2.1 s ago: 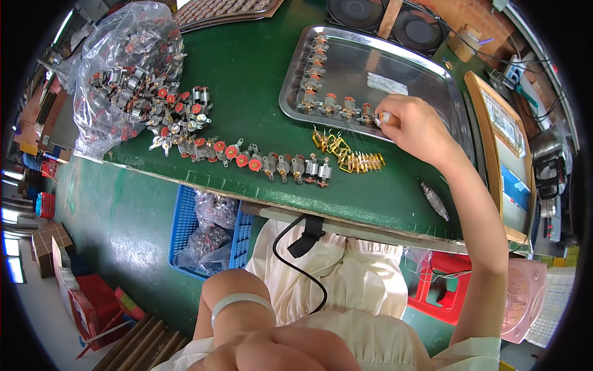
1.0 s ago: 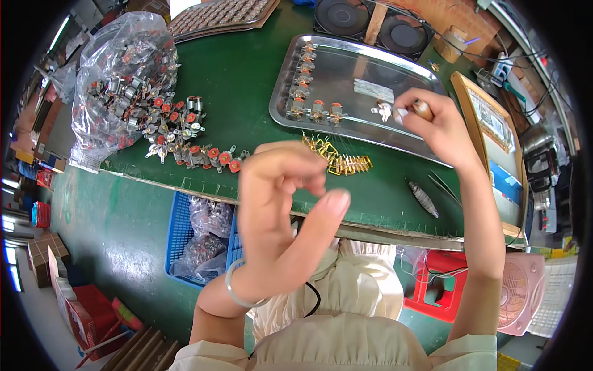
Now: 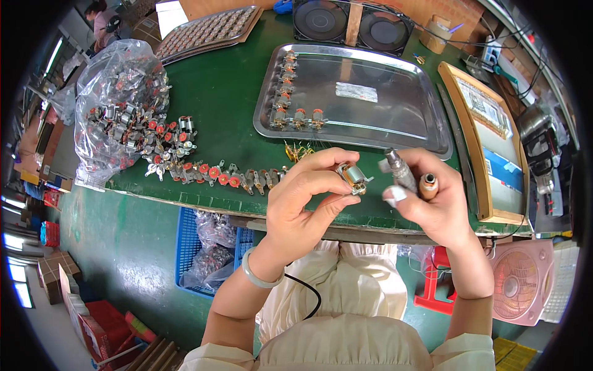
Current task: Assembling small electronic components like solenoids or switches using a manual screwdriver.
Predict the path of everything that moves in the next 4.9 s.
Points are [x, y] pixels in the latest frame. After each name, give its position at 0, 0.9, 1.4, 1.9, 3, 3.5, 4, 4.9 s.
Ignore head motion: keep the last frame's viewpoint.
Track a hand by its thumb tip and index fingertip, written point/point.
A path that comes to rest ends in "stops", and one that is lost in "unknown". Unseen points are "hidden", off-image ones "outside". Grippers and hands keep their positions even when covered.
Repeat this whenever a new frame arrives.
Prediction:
orange-handled screwdriver: [428, 185] [407, 230] [429, 181] [418, 192] [359, 124] [297, 195] [329, 178] [349, 212]
grey tape-wrapped driver tool: [400, 173] [384, 195] [390, 193] [406, 178] [409, 175] [409, 175] [409, 175] hidden
metal solenoid with red cap: [353, 177] [349, 163] [351, 163] [356, 169] [336, 123] stops
metal solenoid with red cap: [297, 182] [297, 182] [297, 182] [297, 182] [297, 182] [287, 185] [303, 177] [306, 192]
left hand: [353, 197]/[343, 183] [352, 183]/[348, 175] [354, 184]/[354, 173] [359, 192]/[340, 167] [264, 181]/[261, 164] [278, 194]/[278, 176] [283, 199]/[282, 173] [290, 200]/[285, 159]
right hand: [393, 193]/[392, 174] [393, 208]/[396, 188] [404, 185]/[383, 188] [412, 190]/[415, 171] [353, 129]/[352, 119] [305, 201]/[310, 183] [316, 197]/[318, 170] [319, 210]/[304, 173]

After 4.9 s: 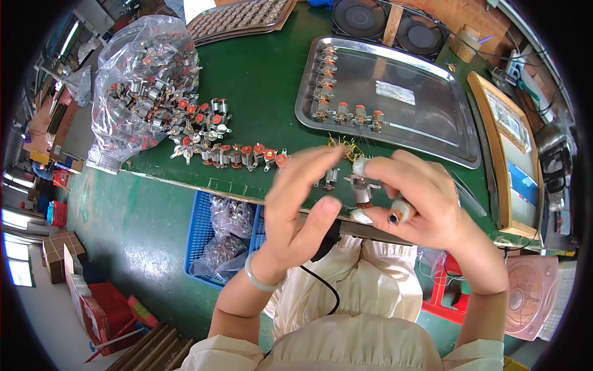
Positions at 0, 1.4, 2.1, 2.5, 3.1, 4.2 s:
orange-handled screwdriver: [400, 211] [414, 198] [462, 203] [465, 202] [452, 170] [445, 218]
grey tape-wrapped driver tool: hidden hidden [449, 183] [430, 190] [420, 183] [422, 215]
metal solenoid with red cap: [361, 188] [386, 191] [389, 197] [392, 198] [391, 198] [410, 216]
left hand: [341, 195]/[339, 152] [374, 195]/[370, 182] [382, 197]/[376, 190] [386, 196]/[381, 191] [385, 197]/[382, 190] [407, 209]/[403, 201]
right hand: [367, 207]/[363, 169] [402, 196]/[401, 178] [456, 200]/[463, 189] [444, 200]/[447, 178] [426, 177]/[438, 174] [429, 217]/[432, 206]

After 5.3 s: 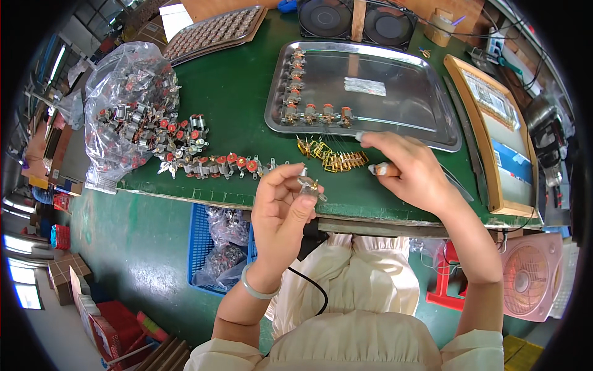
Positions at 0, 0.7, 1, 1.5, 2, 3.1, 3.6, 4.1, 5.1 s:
orange-handled screwdriver: [386, 170] [397, 160] [398, 163] [405, 161] [432, 178] [396, 194] [389, 198] [380, 208] [381, 215]
metal solenoid with red cap: [309, 186] [354, 179] [354, 176] [363, 175] [373, 151] [354, 150] [339, 160] [326, 165] [337, 180]
left hand: [310, 196]/[299, 173] [342, 175]/[343, 165] [343, 172]/[344, 162] [350, 177]/[351, 165] [370, 166]/[364, 145] [344, 164]/[342, 137] [327, 170]/[323, 144] [314, 176]/[313, 148] [325, 191]/[314, 156]
right hand: [383, 170]/[370, 142] [373, 177]/[365, 136] [370, 177]/[366, 137] [380, 182]/[378, 139] [440, 153]/[431, 123] [408, 192]/[394, 177] [392, 209]/[391, 180] [378, 216]/[380, 190] [400, 195]/[382, 217]

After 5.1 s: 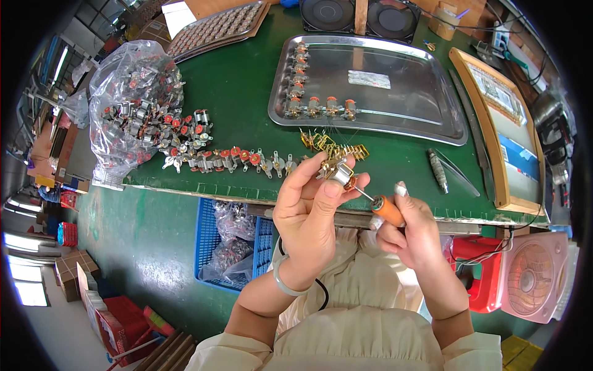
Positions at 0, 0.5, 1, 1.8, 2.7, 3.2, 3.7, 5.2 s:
orange-handled screwdriver: [385, 209] [379, 204] [439, 178] [409, 141] [409, 144] [405, 135] [406, 134] [448, 175]
metal solenoid with red cap: [339, 173] [339, 168] [377, 185] [377, 185] [379, 180] stops
left hand: [327, 184]/[316, 148] [329, 182]/[317, 146] [371, 194]/[374, 167] [373, 195]/[378, 172] [376, 191]/[378, 169] [378, 188]/[380, 167] [377, 188]/[380, 168] [370, 177]/[379, 153]
right hand: [404, 188]/[386, 211] [398, 191]/[376, 212] [433, 181]/[441, 151] [408, 146]/[411, 102] [413, 131]/[414, 93] [417, 122]/[404, 86] [420, 125]/[404, 90] [427, 165]/[413, 162]

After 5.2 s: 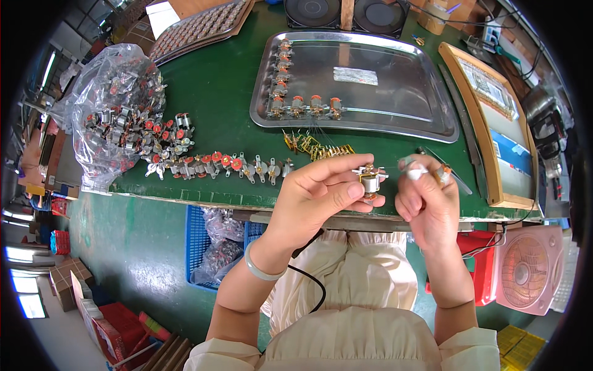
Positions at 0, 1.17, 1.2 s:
orange-handled screwdriver: [439, 176] [386, 199] [380, 195]
metal solenoid with red cap: [370, 182] [341, 147] [341, 147]
left hand: [357, 181]/[366, 154] [333, 154]/[330, 130] [332, 154]/[329, 130]
right hand: [417, 166]/[403, 163] [385, 209]/[384, 182] [385, 211]/[378, 183]

